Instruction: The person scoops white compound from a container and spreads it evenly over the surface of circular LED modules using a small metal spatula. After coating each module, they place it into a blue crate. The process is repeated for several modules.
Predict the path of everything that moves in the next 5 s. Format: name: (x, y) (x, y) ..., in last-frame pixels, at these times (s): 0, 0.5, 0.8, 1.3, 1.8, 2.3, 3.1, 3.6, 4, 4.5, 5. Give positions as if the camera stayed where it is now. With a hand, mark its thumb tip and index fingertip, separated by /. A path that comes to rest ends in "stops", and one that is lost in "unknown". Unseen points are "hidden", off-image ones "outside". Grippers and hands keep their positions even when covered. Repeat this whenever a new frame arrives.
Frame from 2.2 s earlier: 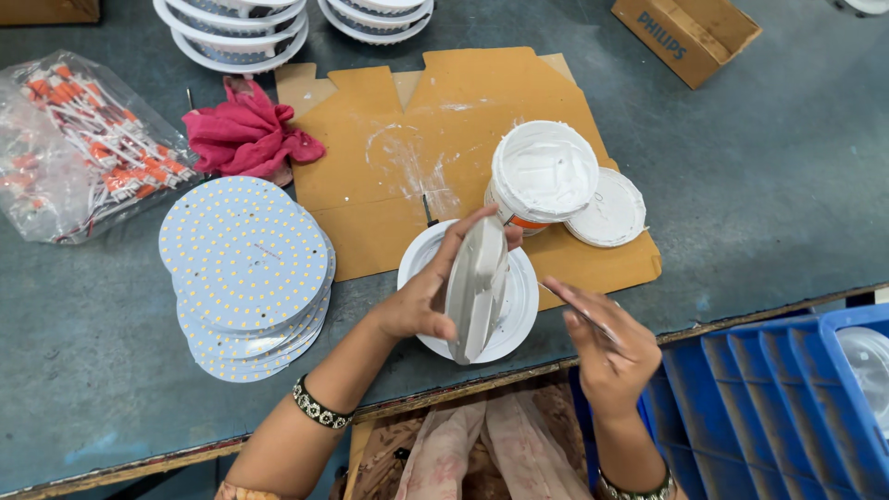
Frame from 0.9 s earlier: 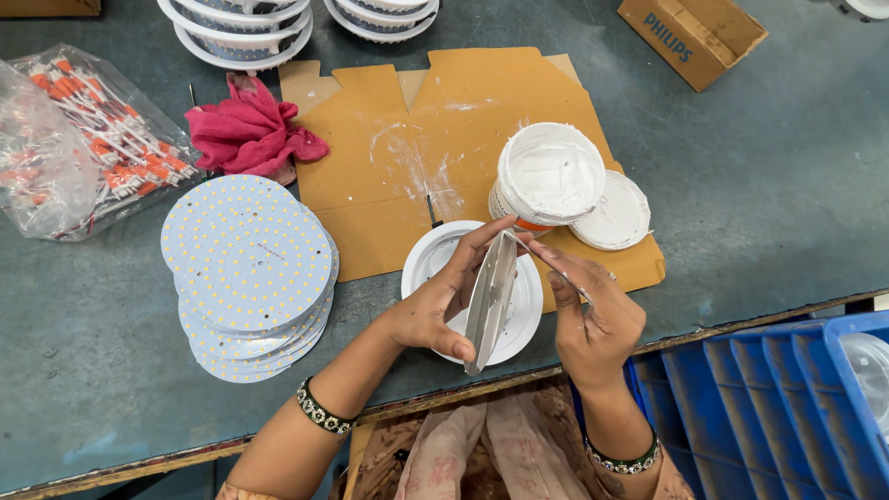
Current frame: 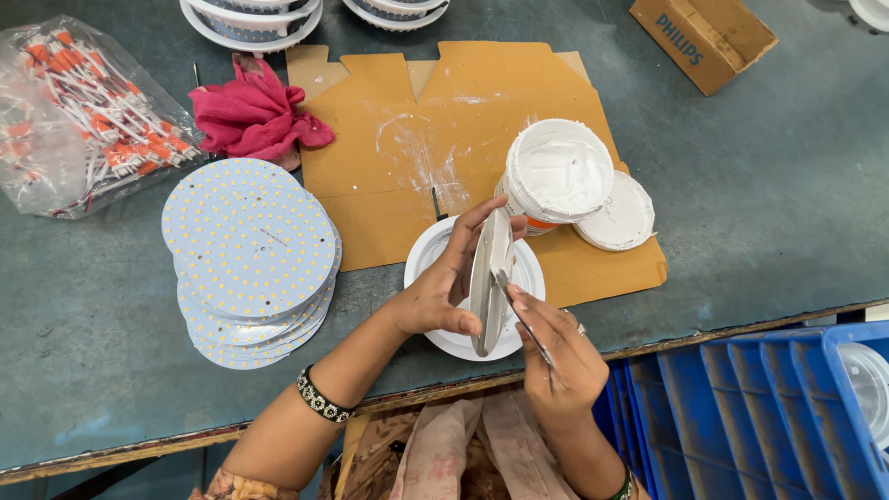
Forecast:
round LED module board: (492, 281) (475, 274) (489, 282) (483, 269) (486, 283) (494, 289) (482, 270) (489, 275) (495, 287) stops
small metal spatula: (524, 317) (549, 315) (541, 295) (528, 336) (568, 307) (547, 298) (539, 333) (583, 312) (560, 280) (564, 319) (536, 300)
left hand: (472, 336)/(498, 198) (424, 274)/(503, 190) (458, 322)/(504, 197) (457, 313)/(487, 185) (450, 325)/(498, 195) (468, 330)/(506, 202) (462, 298)/(474, 192) (468, 315)/(483, 193) (473, 336)/(498, 203) (482, 346)/(496, 205) (488, 349)/(500, 205)
right hand: (521, 320)/(520, 299) (554, 315)/(552, 299) (546, 300)/(542, 279) (532, 343)/(524, 320) (566, 310)/(563, 291) (546, 297)/(543, 278) (543, 335)/(536, 320) (575, 310)/(575, 294) (563, 281)/(557, 264) (562, 311)/(557, 298) (537, 303)/(536, 285)

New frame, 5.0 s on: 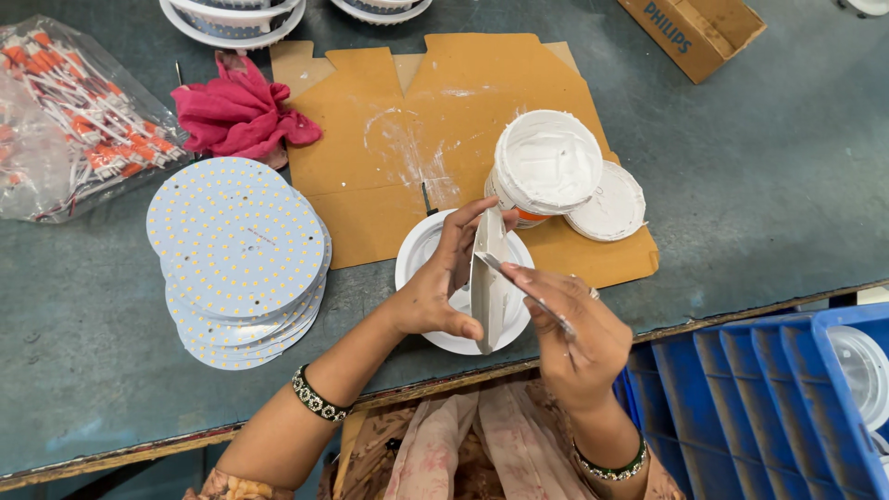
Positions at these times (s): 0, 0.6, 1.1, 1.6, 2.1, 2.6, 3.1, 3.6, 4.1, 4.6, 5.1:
round LED module board: (489, 278) (473, 258) (479, 278) (476, 273) (475, 274) (459, 248) (474, 279) (474, 276) (476, 276) (486, 270) (471, 284)
small metal spatula: (525, 292) (506, 344) (555, 307) (520, 335) (530, 342) (523, 376) (533, 322) (526, 336) (520, 341) (608, 342) (645, 346)
left hand: (479, 341)/(489, 197) (459, 315)/(462, 174) (443, 325)/(487, 184) (449, 331)/(489, 186) (443, 323)/(481, 182) (440, 301)/(444, 164) (432, 330)/(483, 188) (435, 332)/(480, 188) (443, 330)/(482, 187) (487, 342)/(502, 210) (450, 316)/(464, 238)
right hand: (527, 294)/(525, 277) (506, 342)/(501, 329) (557, 306)/(552, 290) (537, 341)/(517, 321) (531, 346)/(528, 332) (540, 372)/(529, 356) (541, 322)/(538, 308) (535, 331)/(528, 314) (529, 344)/(515, 327) (606, 341)/(607, 328) (643, 349)/(646, 336)

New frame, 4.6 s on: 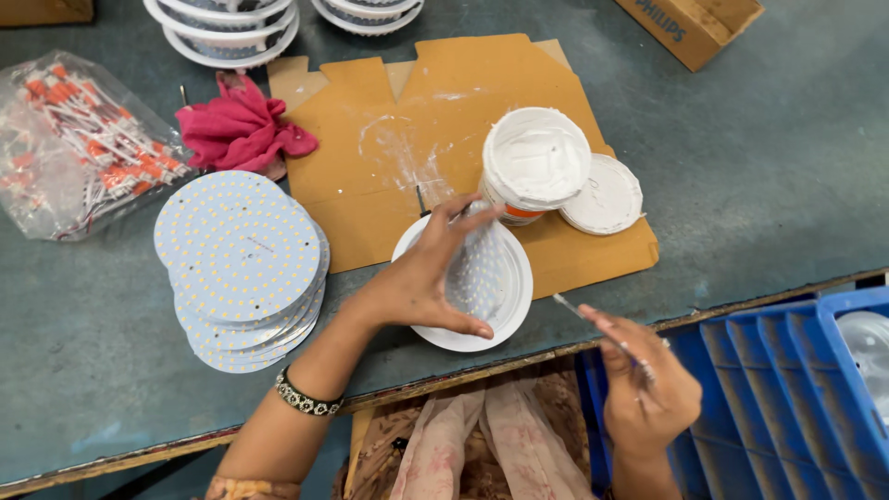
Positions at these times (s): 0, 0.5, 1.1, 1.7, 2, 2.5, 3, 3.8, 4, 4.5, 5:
round LED module board: (476, 267) (461, 282) (450, 277) (400, 189) (356, 4) outside outside stops
small metal spatula: (604, 335) (646, 339) (640, 333) (591, 281) (585, 283) (590, 303) (596, 289) outside outside outside outside
white round lamp housing: (463, 281) (463, 281) (455, 281) (402, 196) (357, 7) outside outside stops
stack of empty white lamp housings: hidden hidden hidden hidden hidden hidden hidden outside outside (769, 489) (731, 483)
left hand: (485, 338)/(494, 208) (450, 315)/(460, 238) (444, 357)/(458, 313) (362, 250)/(362, 225) (363, 56)/(365, 39) outside (373, 40)/(377, 0) (557, 332)/(584, 314) (764, 392)/(780, 379) (821, 469)/(776, 425) (775, 473)/(728, 452)
right hand: (602, 333)/(602, 320) (643, 342)/(647, 329) (655, 338)/(649, 320) (609, 288)/(606, 276) (600, 288)/(596, 271) (605, 303)/(596, 279) (609, 294)/(600, 277) outside outside outside outside

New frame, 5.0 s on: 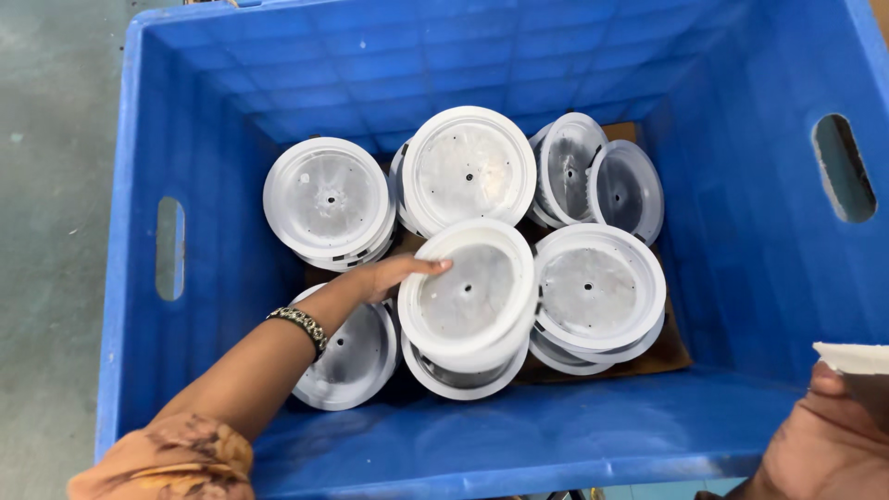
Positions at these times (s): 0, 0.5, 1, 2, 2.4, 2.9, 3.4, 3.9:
small metal spatula: (857, 372) (839, 321) (846, 315) hidden hidden hidden hidden hidden
stack of empty white lamp housings: (468, 294) (489, 326) (498, 323) (391, 257) outside outside outside outside
left hand: (452, 267)/(451, 263) (463, 285)/(468, 254) (474, 289)/(478, 253) (334, 232)/(348, 196) outside outside outside outside
right hand: outside/(880, 382) (879, 332)/(862, 307) (887, 307)/(868, 283) (823, 258)/(799, 235) (479, 268)/(457, 258) outside outside outside

